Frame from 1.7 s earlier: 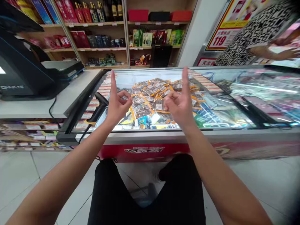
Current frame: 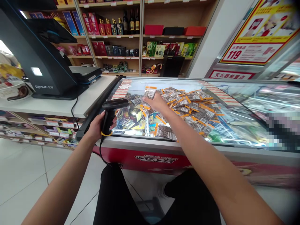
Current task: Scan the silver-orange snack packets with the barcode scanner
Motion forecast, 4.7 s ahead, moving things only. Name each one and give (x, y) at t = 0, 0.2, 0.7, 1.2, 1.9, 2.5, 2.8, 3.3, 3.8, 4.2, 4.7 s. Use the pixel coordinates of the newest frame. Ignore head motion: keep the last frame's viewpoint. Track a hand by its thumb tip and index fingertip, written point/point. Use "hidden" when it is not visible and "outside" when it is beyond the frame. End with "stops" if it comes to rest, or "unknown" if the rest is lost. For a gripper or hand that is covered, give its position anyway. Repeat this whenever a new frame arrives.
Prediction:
black and yellow barcode scanner: (111, 112) (112, 113) (117, 115) (103, 108) (105, 109) (115, 114) (115, 114) (115, 114) (115, 114) (115, 113) (134, 103)
silver-orange snack packet: (150, 96) (147, 97) (141, 101) (144, 102) (144, 109) (140, 101) (140, 102) (139, 102) (139, 103) (136, 107) (132, 105)
left hand: (107, 112)/(115, 115) (108, 112)/(115, 118) (112, 115)/(117, 122) (100, 107)/(107, 110) (102, 112)/(109, 111) (110, 117)/(117, 119) (110, 117)/(117, 120) (110, 117)/(117, 121) (110, 118)/(117, 120) (111, 118)/(118, 119) (139, 110)/(134, 105)

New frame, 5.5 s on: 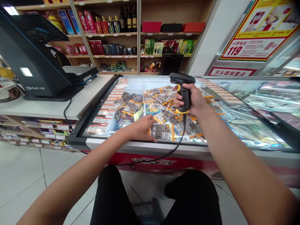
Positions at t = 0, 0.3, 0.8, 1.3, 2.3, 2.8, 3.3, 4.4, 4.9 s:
black and yellow barcode scanner: (184, 89) (175, 95) (170, 101) (170, 101) (178, 96) (168, 106) (168, 106) (166, 104) (166, 103)
silver-orange snack packet: (161, 131) (147, 105) (135, 90) (130, 92) (120, 97) hidden hidden hidden hidden
silver-orange snack packet: hidden hidden hidden hidden hidden (129, 103) (136, 108) (137, 106) (139, 104)
left hand: (156, 140)/(158, 127) (148, 115)/(141, 107) (134, 98)/(133, 97) unknown
right hand: (182, 82)/(177, 90) (171, 89)/(170, 94) (165, 96)/(166, 102) (166, 96)/(167, 102) (173, 91)/(174, 96) (161, 102)/(167, 108) (161, 101)/(165, 108) (161, 98)/(164, 106) (160, 98)/(164, 107)

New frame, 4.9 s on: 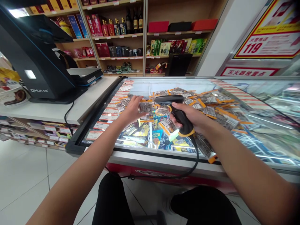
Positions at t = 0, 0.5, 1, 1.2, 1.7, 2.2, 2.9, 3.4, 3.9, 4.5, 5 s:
black and yellow barcode scanner: (177, 109) (183, 105) (181, 106) (182, 109) (179, 112) (190, 100) (189, 101) (188, 102) (183, 105) (187, 102) (188, 101)
silver-orange snack packet: (145, 108) (123, 98) hidden hidden hidden hidden hidden hidden hidden hidden hidden
silver-orange snack packet: hidden hidden (156, 109) (146, 105) (143, 105) (125, 104) hidden hidden hidden hidden hidden
silver-orange snack packet: hidden hidden hidden hidden hidden (170, 125) (169, 127) (157, 107) (144, 100) (120, 99) (120, 99)
left hand: (146, 114)/(145, 98) (128, 104)/(127, 97) (154, 115)/(155, 105) (147, 115)/(148, 108) (141, 116)/(145, 114) (137, 113)/(135, 112) (161, 132)/(166, 125) (149, 111)/(151, 110) (143, 110)/(139, 107) (127, 94)/(127, 99) (155, 106)/(154, 104)
right hand: (170, 103)/(174, 114) (177, 98)/(174, 105) (174, 101)/(175, 107) (173, 104)/(175, 110) (170, 108)/(176, 115) (183, 93)/(183, 101) (183, 94)/(184, 101) (182, 95)/(182, 103) (176, 99)/(177, 107) (182, 95)/(180, 102) (182, 94)/(181, 102)

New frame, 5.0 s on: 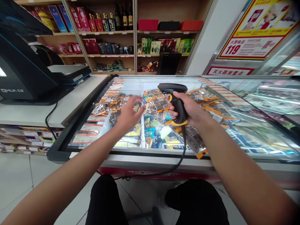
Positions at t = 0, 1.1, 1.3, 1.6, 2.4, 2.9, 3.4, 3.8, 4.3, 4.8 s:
black and yellow barcode scanner: (177, 99) (175, 108) (174, 108) (175, 106) (171, 109) (176, 102) (169, 112) stops
silver-orange snack packet: (158, 105) (142, 104) (142, 105) (131, 103) hidden hidden hidden hidden hidden hidden
silver-orange snack packet: hidden hidden hidden hidden hidden (142, 116) (141, 114) (143, 113) (143, 113) (140, 110)
left hand: (145, 105)/(144, 103) (152, 122)/(148, 109) (151, 122)/(149, 108) (145, 117)/(140, 103) (131, 99)/(133, 100) (144, 118)/(144, 115) (140, 121)/(136, 110) (142, 124)/(140, 106) (143, 123)/(139, 106) (143, 120)/(136, 105)
right hand: (171, 92)/(170, 100) (165, 103)/(172, 111) (166, 101)/(172, 108) (167, 100)/(171, 107) (162, 103)/(168, 111) (169, 97)/(172, 105) (159, 108)/(166, 114) (158, 108)/(164, 114) (159, 108)/(165, 114) (159, 110)/(168, 116)

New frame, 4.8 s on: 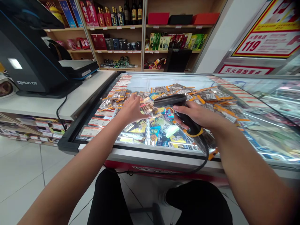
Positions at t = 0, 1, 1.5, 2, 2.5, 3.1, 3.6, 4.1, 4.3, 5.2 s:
black and yellow barcode scanner: (180, 110) (179, 110) (189, 97) (189, 94) (187, 89) (178, 103) (180, 101) (188, 92) (187, 93) (179, 103)
silver-orange snack packet: (147, 107) (148, 107) (120, 95) hidden hidden hidden hidden hidden hidden hidden
silver-orange snack packet: hidden hidden (167, 101) (167, 101) (165, 99) (153, 97) (144, 99) (127, 95) (127, 95) hidden
silver-orange snack packet: hidden hidden hidden hidden hidden (167, 103) (167, 103) (167, 103) (167, 103) (156, 104)
left hand: (150, 117)/(143, 102) (150, 116)/(145, 100) (133, 104)/(130, 94) (166, 116)/(166, 103) (172, 113)/(171, 100) (151, 104)/(153, 97) (146, 103)/(148, 98) (160, 97)/(163, 88) (157, 97)/(157, 92) (154, 108)/(153, 97)
right hand: (169, 107)/(177, 114) (169, 109)/(177, 116) (180, 91)/(184, 98) (182, 89)/(184, 95) (182, 84)/(183, 89) (170, 99)/(177, 106) (173, 95)/(178, 103) (183, 85)/(184, 93) (182, 86)/(183, 94) (172, 95)/(174, 104)

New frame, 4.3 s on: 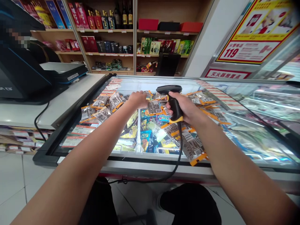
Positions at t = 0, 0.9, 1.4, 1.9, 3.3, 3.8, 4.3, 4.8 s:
black and yellow barcode scanner: (172, 99) (165, 108) (166, 107) (172, 100) (171, 106) (171, 104) (173, 103) (169, 108)
silver-orange snack packet: (154, 108) (144, 110) (142, 109) (114, 96) hidden hidden hidden hidden
silver-orange snack packet: hidden hidden hidden (152, 107) (137, 106) (138, 107) (143, 109) (140, 107)
left hand: (146, 101)/(146, 96) (143, 113)/(142, 102) (143, 115)/(141, 101) (131, 109)/(131, 101) (138, 109)/(139, 107) (142, 109)/(144, 103) (147, 114)/(144, 106) (144, 111)/(140, 104)
right hand: (167, 92)/(169, 99) (158, 101)/(161, 109) (158, 100)/(161, 108) (165, 94)/(165, 101) (164, 100)/(169, 109) (163, 100)/(165, 106) (166, 95)/(167, 105) (161, 101)/(164, 111)

